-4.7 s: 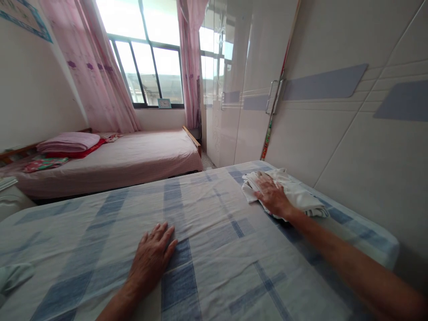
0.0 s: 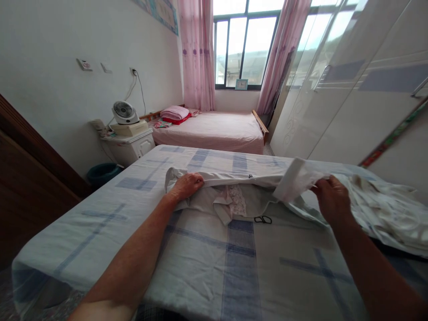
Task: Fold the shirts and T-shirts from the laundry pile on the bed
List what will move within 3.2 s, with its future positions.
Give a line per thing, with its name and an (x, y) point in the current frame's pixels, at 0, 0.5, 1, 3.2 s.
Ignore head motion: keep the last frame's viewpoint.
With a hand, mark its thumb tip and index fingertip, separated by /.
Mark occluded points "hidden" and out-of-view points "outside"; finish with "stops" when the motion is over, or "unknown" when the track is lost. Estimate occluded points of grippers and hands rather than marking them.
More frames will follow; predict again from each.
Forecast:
pale green T-shirt with lace sleeves: (244, 196) (247, 182) (244, 194) (229, 212)
left hand: (202, 183)/(204, 185) (196, 139)/(197, 141) (210, 163)/(212, 157) (193, 164)/(185, 162)

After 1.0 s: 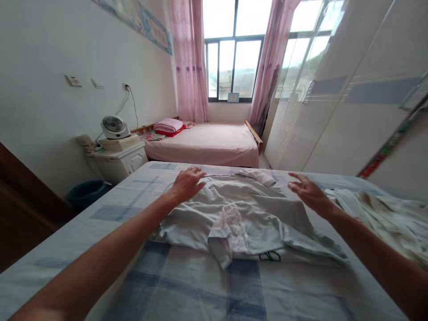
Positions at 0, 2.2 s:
pale green T-shirt with lace sleeves: (244, 218) (228, 239)
left hand: (203, 185)/(206, 177) (185, 185)/(176, 182)
right hand: (287, 191)/(283, 184) (268, 178)/(273, 180)

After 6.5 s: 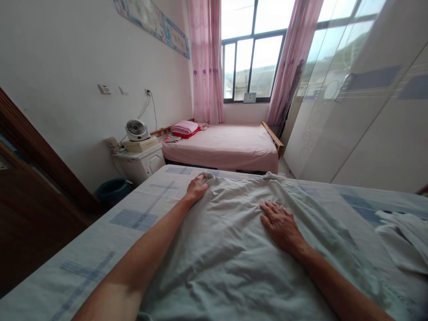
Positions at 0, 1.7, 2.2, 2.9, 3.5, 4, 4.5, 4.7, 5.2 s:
pale green T-shirt with lace sleeves: (244, 250) hidden (245, 257) (244, 252) (245, 254) (244, 253) (239, 256) stops

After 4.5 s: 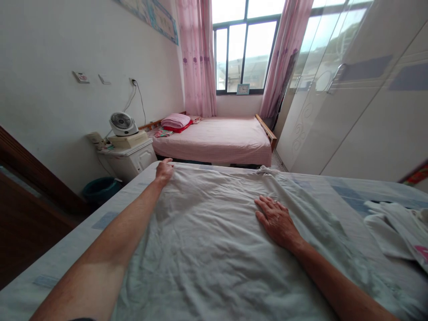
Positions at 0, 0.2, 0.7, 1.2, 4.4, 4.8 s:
right hand: (257, 212)/(255, 202) (258, 212)/(254, 202) (258, 210)/(255, 201) outside/(373, 313) outside (368, 243)/(350, 232)

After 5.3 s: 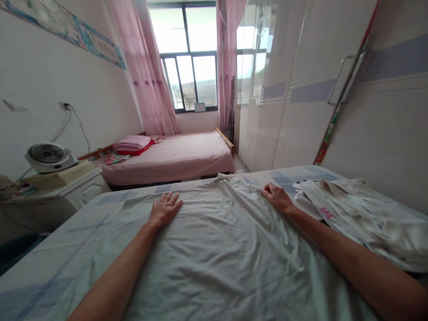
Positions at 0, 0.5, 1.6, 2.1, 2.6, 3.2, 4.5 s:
pale green T-shirt with lace sleeves: (211, 250) (211, 244) (205, 246) (206, 248) (212, 247) (214, 251) (212, 286)
right hand: (264, 192)/(265, 193) (245, 181)/(248, 185) (232, 171)/(235, 171) (239, 172)/(242, 173) (250, 185)/(256, 190) (260, 206)/(262, 196) (320, 254)/(314, 238)

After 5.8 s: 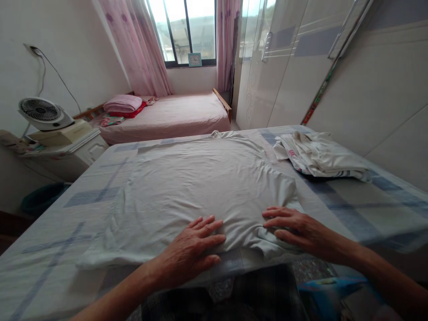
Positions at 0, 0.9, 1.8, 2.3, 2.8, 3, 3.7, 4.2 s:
pale green T-shirt with lace sleeves: (201, 194) (188, 187) (187, 182) (186, 185) (188, 185) (185, 182) (201, 167) (206, 168)
left hand: (219, 260)/(229, 241) (218, 195)/(216, 205) (210, 195)/(213, 191) (153, 246)/(159, 228) (99, 262)/(117, 250) (100, 251)/(110, 246) (132, 164)/(133, 170) (145, 171)/(137, 167)
right hand: (278, 234)/(265, 230) (271, 153)/(267, 148) (274, 164)/(272, 167) (252, 166)/(251, 160) (245, 164)/(247, 164) (253, 159)/(257, 161) (262, 146)/(261, 149) (252, 154)/(255, 147)

